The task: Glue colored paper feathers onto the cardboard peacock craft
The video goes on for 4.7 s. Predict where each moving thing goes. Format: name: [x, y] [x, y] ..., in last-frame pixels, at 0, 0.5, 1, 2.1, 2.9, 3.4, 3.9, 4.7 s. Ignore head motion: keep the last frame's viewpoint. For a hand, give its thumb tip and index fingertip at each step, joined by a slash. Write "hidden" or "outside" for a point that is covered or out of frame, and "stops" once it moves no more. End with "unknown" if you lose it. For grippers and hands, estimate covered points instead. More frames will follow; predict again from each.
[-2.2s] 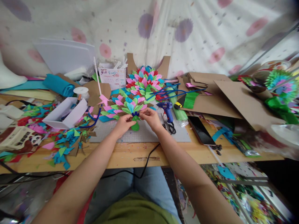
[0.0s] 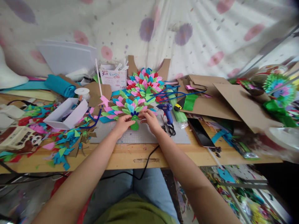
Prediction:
right hand: [142, 113]/[142, 112] [139, 115]/[141, 110] [137, 118]/[140, 111] [138, 116]/[142, 112] [138, 117]/[141, 113] [139, 113]/[142, 112] stops

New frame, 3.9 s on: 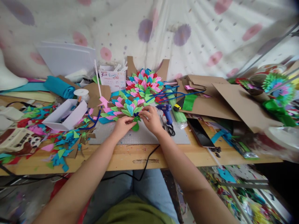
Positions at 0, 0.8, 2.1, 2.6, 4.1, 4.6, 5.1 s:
green paper peacock body with blue crest: [136, 123] [136, 123] [133, 123] [133, 123] [132, 116] [133, 113] [134, 113]
left hand: [136, 123]/[136, 121] [136, 123]/[136, 121] [131, 114]/[129, 116] [131, 114]/[129, 118] [131, 115]/[129, 116] [133, 116]/[130, 117] [134, 116]/[131, 116]
right hand: [141, 115]/[138, 116] [140, 115]/[139, 116] [135, 120]/[139, 116] [135, 120]/[138, 116] [136, 118]/[138, 115] [133, 120]/[137, 118] [132, 120]/[138, 121]

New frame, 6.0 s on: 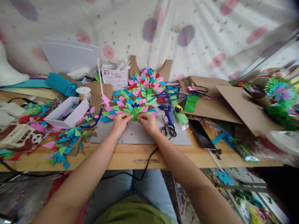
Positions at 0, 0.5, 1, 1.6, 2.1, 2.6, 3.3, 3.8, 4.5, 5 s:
green paper peacock body with blue crest: [135, 113] [136, 111] [128, 104] [135, 112] [140, 111] [139, 114] [136, 117] [136, 119] [137, 116] [138, 115]
left hand: [135, 115]/[132, 116] [136, 115]/[134, 113] [130, 105]/[126, 107] [137, 116]/[132, 115] [126, 109]/[125, 108] [120, 117]/[125, 112] [119, 107]/[119, 105] [118, 121]/[120, 117] [120, 122]/[119, 115] [124, 117]/[124, 111]
right hand: [136, 117]/[137, 118] [135, 117]/[138, 117] [142, 114]/[142, 114] [139, 117]/[140, 118] [143, 116]/[149, 116] [142, 118]/[147, 118] [140, 122]/[144, 121] [140, 124]/[143, 123] [141, 121]/[145, 121] [141, 120]/[146, 120]

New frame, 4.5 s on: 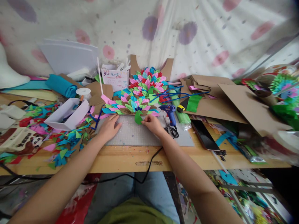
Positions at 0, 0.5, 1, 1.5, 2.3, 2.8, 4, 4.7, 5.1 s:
multicolored paper feather fan on cardboard: [132, 106] [132, 104] [133, 106] [131, 96] [131, 95] [131, 106] stops
green paper peacock body with blue crest: [138, 117] [139, 116] [136, 111] [136, 96] [135, 96] [135, 109] [137, 122] [138, 122] [132, 113]
blue hot glue gun: [170, 111] [170, 111] [170, 111] [170, 111] [170, 111] [170, 111] [170, 111] [170, 111] [173, 106]
left hand: [121, 123]/[120, 117] [125, 118]/[125, 112] [126, 125]/[128, 115] [120, 119]/[119, 113] [132, 117]/[133, 112] [116, 118]/[121, 119] [121, 116]/[122, 112] [136, 121]/[133, 123] [130, 114]/[127, 115]
right hand: [142, 122]/[147, 122] [143, 121]/[147, 121] [137, 116]/[142, 115] [137, 101]/[141, 100] [136, 100]/[141, 99] [136, 115]/[140, 112] [143, 125]/[144, 125] [167, 117]/[173, 116] [169, 111]/[172, 114]

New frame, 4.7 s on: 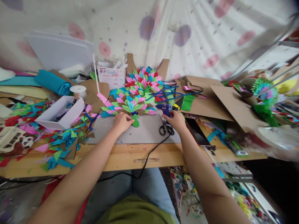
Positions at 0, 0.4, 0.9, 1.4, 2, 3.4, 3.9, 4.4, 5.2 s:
green paper peacock body with blue crest: [135, 121] [129, 111] [123, 110] stops
blue hot glue gun: [166, 110] [169, 105] [148, 111] [144, 115] [141, 118] [139, 118] [140, 117] [141, 116] [147, 112]
left hand: [134, 120]/[130, 121] [127, 112]/[125, 113] [120, 109]/[119, 109] [120, 110]/[116, 107] stops
right hand: [163, 115]/[169, 114] [165, 110]/[168, 112] [143, 116]/[144, 115] [140, 119]/[141, 116] [137, 122]/[139, 117] [136, 122]/[137, 117] [136, 121]/[139, 117] [137, 120]/[140, 116] [143, 117]/[143, 115]

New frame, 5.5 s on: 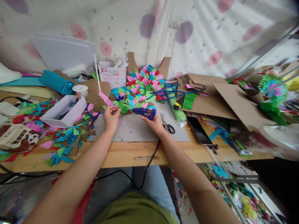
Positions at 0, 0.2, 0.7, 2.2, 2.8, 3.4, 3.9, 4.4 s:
blue hot glue gun: [146, 113] [145, 113] [143, 115] stops

